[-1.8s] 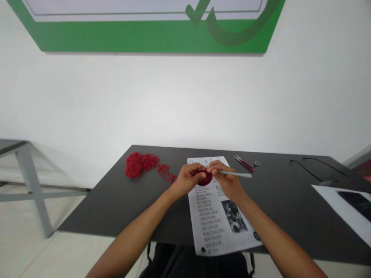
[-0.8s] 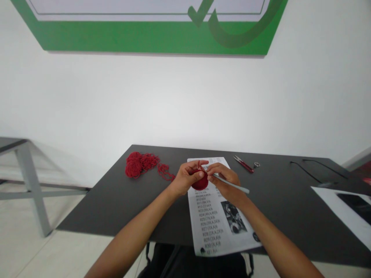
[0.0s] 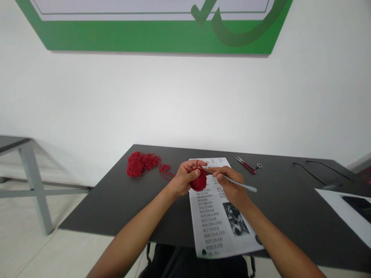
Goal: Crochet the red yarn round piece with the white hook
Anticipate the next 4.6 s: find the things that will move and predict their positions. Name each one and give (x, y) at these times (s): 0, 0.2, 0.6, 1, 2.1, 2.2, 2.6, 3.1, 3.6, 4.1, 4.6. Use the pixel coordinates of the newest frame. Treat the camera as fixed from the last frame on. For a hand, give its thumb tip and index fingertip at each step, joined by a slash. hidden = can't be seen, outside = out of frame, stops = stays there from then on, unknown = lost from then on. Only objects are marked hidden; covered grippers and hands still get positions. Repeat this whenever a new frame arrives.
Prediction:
red crocheted round piece: (199, 181) (198, 181) (200, 182) (204, 181) (201, 185) (202, 184) (201, 188) (203, 183) (203, 186) stops
white crochet hook: (233, 181) (232, 180) (225, 176) (225, 176) (223, 174) (222, 174) (222, 180) (225, 178) (226, 171) stops
left hand: (202, 172)/(205, 165) (198, 171)/(202, 167) (201, 172)/(205, 169) (207, 176)/(208, 168) (207, 180)/(207, 165) (207, 181)/(205, 164) (207, 185)/(205, 168) (203, 180)/(202, 166) stops
right hand: (215, 175)/(212, 176) (218, 175)/(214, 176) (218, 169)/(215, 173) (215, 168)/(212, 172) (209, 172)/(210, 173) (210, 173)/(210, 174) (207, 181)/(207, 177) (208, 178)/(209, 174) (212, 172)/(209, 175) stops

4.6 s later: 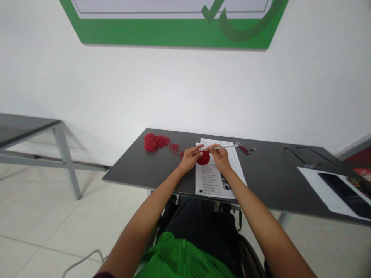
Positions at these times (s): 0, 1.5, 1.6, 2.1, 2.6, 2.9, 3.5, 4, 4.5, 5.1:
white crochet hook: (223, 148) (222, 145) (223, 145) (220, 148) (222, 146) (222, 147) (213, 156) (208, 161) (216, 153) (219, 154)
left hand: (204, 154)/(204, 145) (205, 156)/(205, 146) (205, 156)/(205, 146) (206, 156)/(206, 147) (205, 155)/(205, 146) (206, 155)/(205, 145) (206, 156)/(206, 147) (201, 151)/(201, 144) (198, 148)/(198, 140) (198, 149)/(200, 141)
right hand: (209, 147)/(208, 149) (211, 145)/(209, 149) (212, 145)/(209, 150) (208, 149)/(207, 152) (211, 146)/(208, 150) (209, 148)/(208, 151) (204, 154)/(202, 157) (201, 156)/(198, 153) (205, 150)/(201, 150) (207, 150)/(202, 149)

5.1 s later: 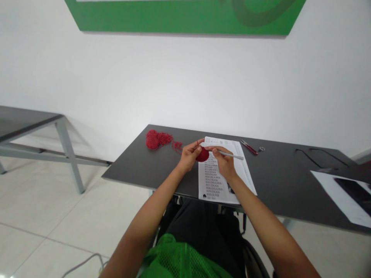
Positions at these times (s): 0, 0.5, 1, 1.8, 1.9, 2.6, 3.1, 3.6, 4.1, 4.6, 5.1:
white crochet hook: (226, 154) (225, 157) (218, 163) (226, 153) (226, 153) (223, 154) (224, 153) (227, 150) (227, 148) (219, 148) (219, 152)
left hand: (203, 148)/(205, 140) (202, 148)/(203, 138) (203, 149)/(202, 136) (200, 149)/(202, 140) (202, 150)/(204, 141) (207, 153)/(207, 142) (206, 151)/(208, 142) (207, 154)/(208, 141) (203, 154)/(208, 144) (200, 153)/(208, 147) (206, 152)/(206, 152)
right hand: (212, 149)/(207, 148) (211, 152)/(206, 150) (206, 155)/(202, 154) (215, 148)/(210, 152) (215, 147)/(210, 150) (209, 150)/(207, 150) (211, 149)/(207, 150) (214, 148)/(211, 150) (219, 147)/(214, 150) (219, 145)/(214, 150) (211, 149)/(209, 149)

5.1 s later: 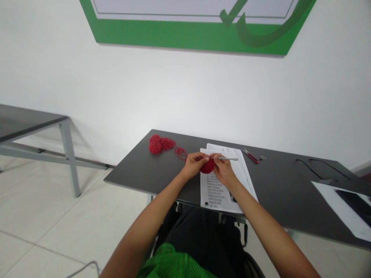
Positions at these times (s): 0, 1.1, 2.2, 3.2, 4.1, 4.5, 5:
red crocheted round piece: (208, 165) (203, 163) (204, 164) (210, 160) stops
white crochet hook: (223, 159) (216, 161) (219, 165) (227, 157) (228, 153) (228, 149) (233, 150)
left hand: (210, 159)/(209, 159) (205, 153)/(204, 156) (205, 153)/(206, 154) (213, 151)/(212, 142) (211, 150)/(210, 141) (213, 154)/(211, 141) (213, 154)/(211, 142)
right hand: (214, 156)/(212, 155) (195, 243)/(195, 230) (208, 162)/(209, 157) (215, 154)/(215, 153) (216, 151)/(216, 150) (218, 149)/(217, 150) (223, 147)/(218, 151)

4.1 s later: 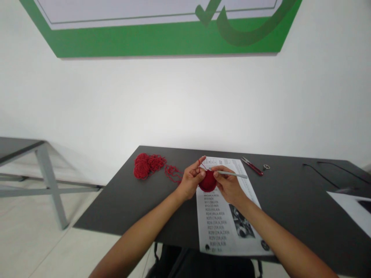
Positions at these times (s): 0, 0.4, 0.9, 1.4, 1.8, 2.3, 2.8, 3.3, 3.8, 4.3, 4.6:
red crocheted round piece: (208, 181) (210, 183) (209, 184) (208, 183) (208, 182) (206, 180) (206, 181) (204, 178) (198, 172) (207, 180) (206, 179)
white crochet hook: (228, 174) (227, 169) (234, 171) (236, 172) (235, 179) (234, 186) (222, 195) (231, 183) (226, 189) (232, 170) (232, 175)
left hand: (207, 173)/(205, 157) (209, 177)/(206, 158) (210, 177)/(207, 158) (209, 177)/(206, 158) (208, 177)/(206, 159) (206, 175)/(206, 160) (208, 173)/(204, 160) (205, 172)/(201, 155) (202, 169)/(203, 162) (210, 177)/(210, 167) (207, 173)/(206, 161)
right hand: (213, 174)/(214, 170) (216, 171)/(215, 169) (221, 169)/(216, 172) (221, 171)/(217, 172) (217, 176)/(212, 176) (215, 181)/(210, 180) (212, 182)/(206, 180) (215, 178)/(210, 177) (211, 179)/(208, 175) (225, 166)/(220, 166) (220, 169)/(214, 174)

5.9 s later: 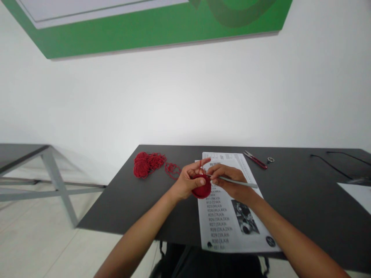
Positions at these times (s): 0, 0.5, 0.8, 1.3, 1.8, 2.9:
red crocheted round piece: (202, 187) (198, 186) (198, 185) (195, 186) (205, 180) (211, 183)
white crochet hook: (233, 181) (234, 182) (231, 178) (232, 178) (230, 180) (236, 165)
left hand: (207, 182)/(209, 159) (200, 178)/(209, 163) (201, 180)/(208, 163) (195, 176)/(208, 167) (211, 176)/(207, 157) (211, 176)/(211, 163)
right hand: (212, 181)/(212, 182) (214, 179)/(211, 180) (217, 175)/(211, 176) (218, 175)/(215, 178) (210, 172)/(209, 173) (222, 166)/(217, 170)

